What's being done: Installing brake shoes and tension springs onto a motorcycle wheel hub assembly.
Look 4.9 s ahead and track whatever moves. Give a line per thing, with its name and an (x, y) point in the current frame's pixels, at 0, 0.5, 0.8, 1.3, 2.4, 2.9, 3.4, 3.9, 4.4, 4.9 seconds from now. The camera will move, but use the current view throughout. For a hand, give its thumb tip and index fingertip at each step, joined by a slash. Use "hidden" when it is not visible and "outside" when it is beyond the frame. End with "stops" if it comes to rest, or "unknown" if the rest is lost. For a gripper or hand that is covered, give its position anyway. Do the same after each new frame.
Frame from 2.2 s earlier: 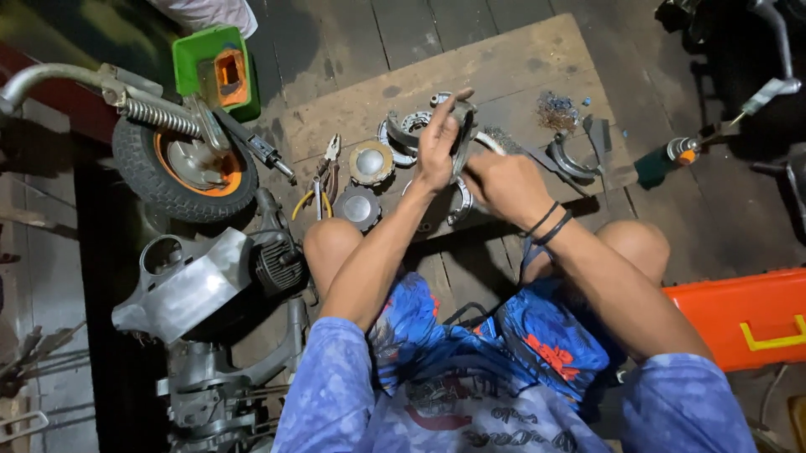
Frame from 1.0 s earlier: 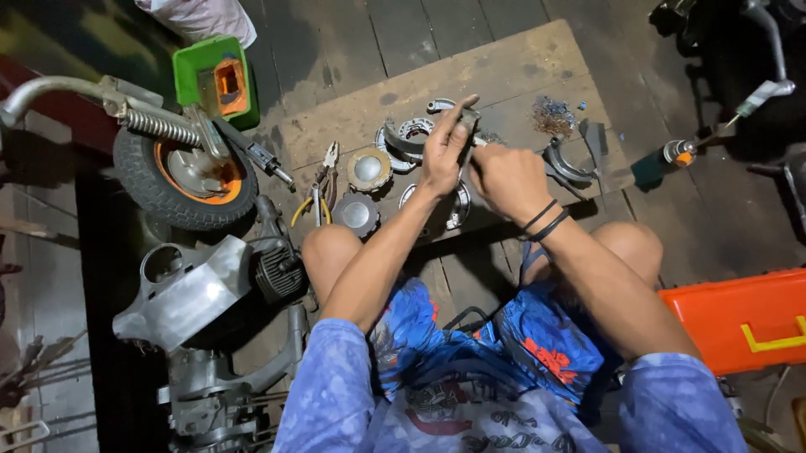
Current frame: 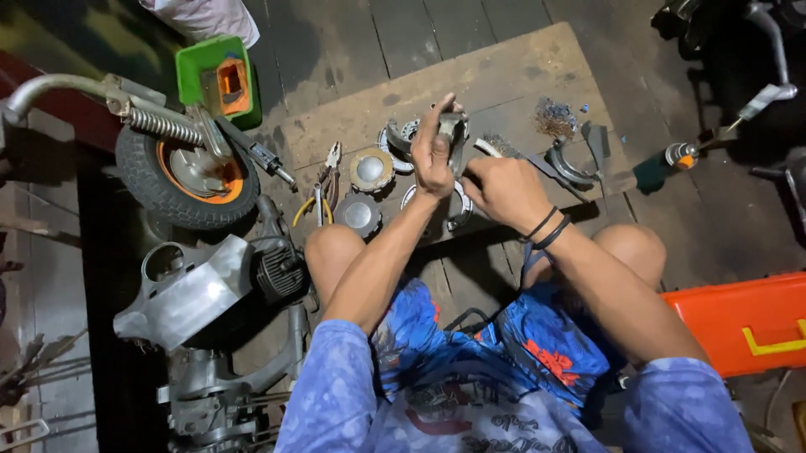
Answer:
left hand: (439, 139)/(453, 95) (435, 139)/(451, 96) (446, 137)/(460, 95) (459, 139)/(469, 103) (440, 134)/(451, 96) (431, 151)/(447, 107) (432, 150)/(452, 107) (440, 158)/(453, 119) (434, 156)/(448, 114) (433, 154)/(450, 114)
right hand: (467, 181)/(485, 186) (469, 178)/(482, 184) (476, 170)/(488, 173) (477, 166)/(487, 169) (464, 182)/(480, 182) (468, 170)/(485, 181) (464, 178)/(481, 182) (465, 180)/(477, 177) stops

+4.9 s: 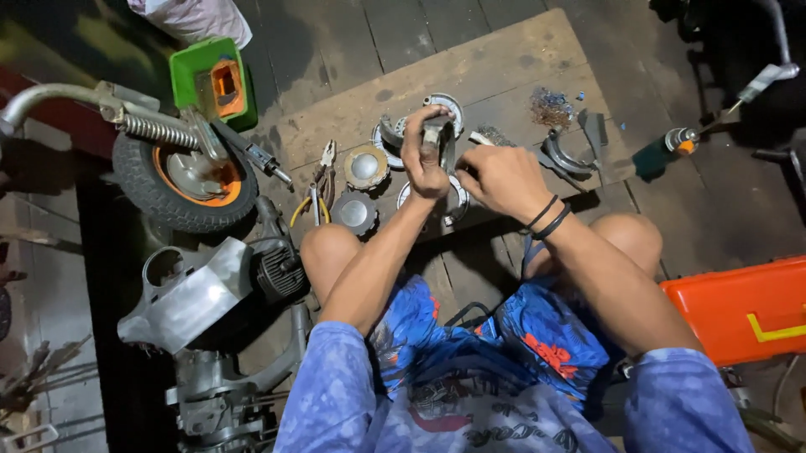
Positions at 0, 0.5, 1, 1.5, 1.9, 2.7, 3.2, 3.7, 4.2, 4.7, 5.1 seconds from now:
curved metal brake shoe with dark lining: (447, 145) (456, 139) (459, 140) (458, 140) (454, 142) (455, 148) (454, 154) (454, 153) (450, 156) (450, 158) (449, 165)
small dark piece of sandpaper: (461, 165) (463, 165) (466, 160) (463, 164) (461, 167) (468, 147) (466, 153) (467, 156) (497, 129) (470, 152) (500, 128)
left hand: (425, 150)/(441, 109) (440, 124)/(460, 99) (447, 128)/(462, 104) (440, 124)/(459, 101) (437, 123)/(457, 100) (448, 113)/(459, 96) (455, 117)/(464, 102) (456, 117)/(463, 102) (447, 113)/(451, 124) (448, 121)/(460, 129) (456, 126)/(465, 138)
right hand: (464, 173)/(472, 171) (465, 171)/(477, 172) (469, 164)/(478, 173) (473, 161)/(484, 166) (464, 176)/(477, 176) (470, 150)/(473, 145) (471, 159)/(476, 153) (469, 162)/(472, 156) (493, 136)/(496, 128) (481, 161)/(483, 151) (500, 132)/(502, 128)

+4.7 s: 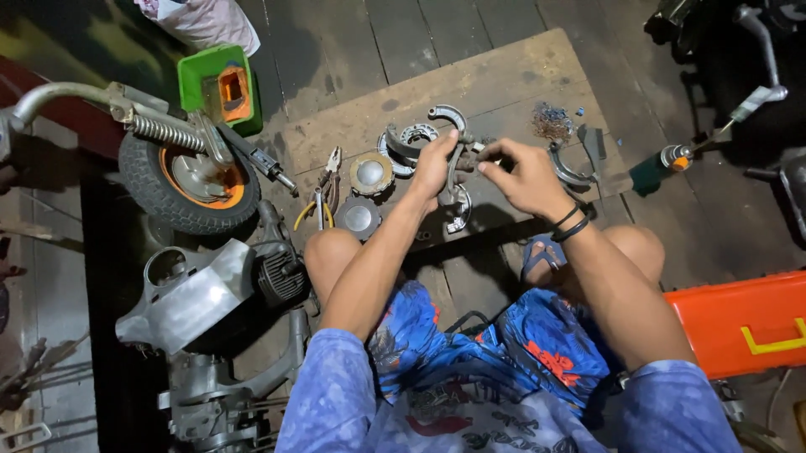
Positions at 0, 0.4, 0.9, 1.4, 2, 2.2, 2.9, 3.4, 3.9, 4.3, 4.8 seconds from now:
curved metal brake shoe with dark lining: (453, 166) (453, 173) (457, 180) (459, 181) (460, 181) (460, 180) (460, 181) (459, 181) (458, 180) (457, 179) (447, 174)
small dark piece of sandpaper: (474, 161) (504, 138) (519, 127) (518, 134) (517, 133) (500, 143) (497, 147) (517, 131) (517, 128) (509, 135) (517, 128)
left hand: (452, 130)/(464, 139) (460, 135)/(469, 147) (468, 143)/(476, 149) (470, 145)/(479, 150) (473, 150)/(479, 157) (471, 148)/(478, 154) (472, 147)/(476, 153) (470, 147)/(476, 153) (470, 147)/(477, 155) (467, 148)/(474, 156) (451, 134)/(449, 138)
right hand: (484, 169)/(487, 160) (504, 141)/(506, 138) (513, 130)/(522, 133) (511, 141)/(520, 135) (511, 139)/(519, 138) (501, 146)/(511, 146) (497, 154)/(510, 151) (511, 139)/(519, 138) (512, 136)/(519, 135) (504, 141)/(511, 140) (505, 133)/(513, 130)

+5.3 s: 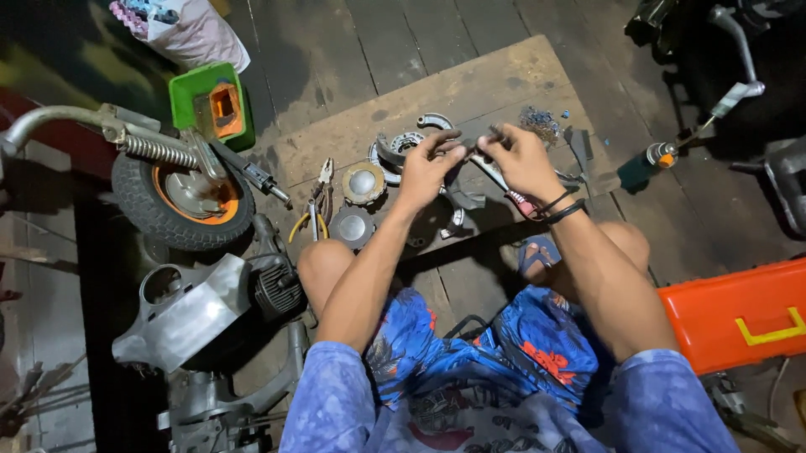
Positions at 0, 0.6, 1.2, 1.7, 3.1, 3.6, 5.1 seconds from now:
curved metal brake shoe with dark lining: (447, 180) (446, 145) (452, 147) (459, 158) (463, 152) (462, 151) (446, 165)
small dark piece of sandpaper: (494, 135) (514, 111) (496, 131) (498, 124) (526, 105) (528, 110) (472, 164)
left hand: (464, 151)/(457, 133) (440, 138)/(444, 139) (456, 167)/(443, 148) (461, 177)/(452, 155) (459, 172)/(452, 147) (464, 173)/(452, 153) (437, 156)/(442, 154)
right hand: (484, 145)/(489, 150) (522, 109)/(513, 114) (492, 139)/(500, 132) (494, 128)/(503, 124) (521, 107)/(536, 108) (516, 113)/(534, 112) (466, 172)/(473, 168)

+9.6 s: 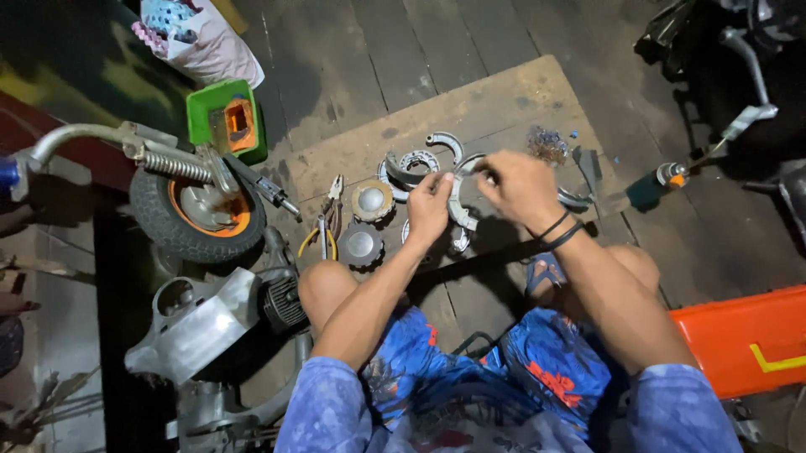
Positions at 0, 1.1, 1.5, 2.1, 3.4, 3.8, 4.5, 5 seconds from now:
curved metal brake shoe with dark lining: (455, 186) (456, 179) (455, 182) (459, 184) (457, 182) (453, 175) (440, 166) (441, 167)
small dark piece of sandpaper: (485, 175) (464, 201) (476, 190) (472, 193) (470, 188) (470, 175) (468, 176) (465, 182)
left hand: (450, 176)/(451, 176) (449, 174)/(452, 172) (456, 175)/(457, 172) (459, 180)/(458, 180) (459, 177)/(454, 177) (453, 171)/(449, 170) (435, 160)/(441, 159) (434, 159)/(440, 159)
right hand: (478, 179)/(486, 173) (463, 206)/(474, 198) (476, 194)/(488, 184) (478, 191)/(485, 189) (476, 185)/(480, 186) (473, 174)/(480, 175) (471, 179)/(469, 174) (470, 181)/(474, 181)

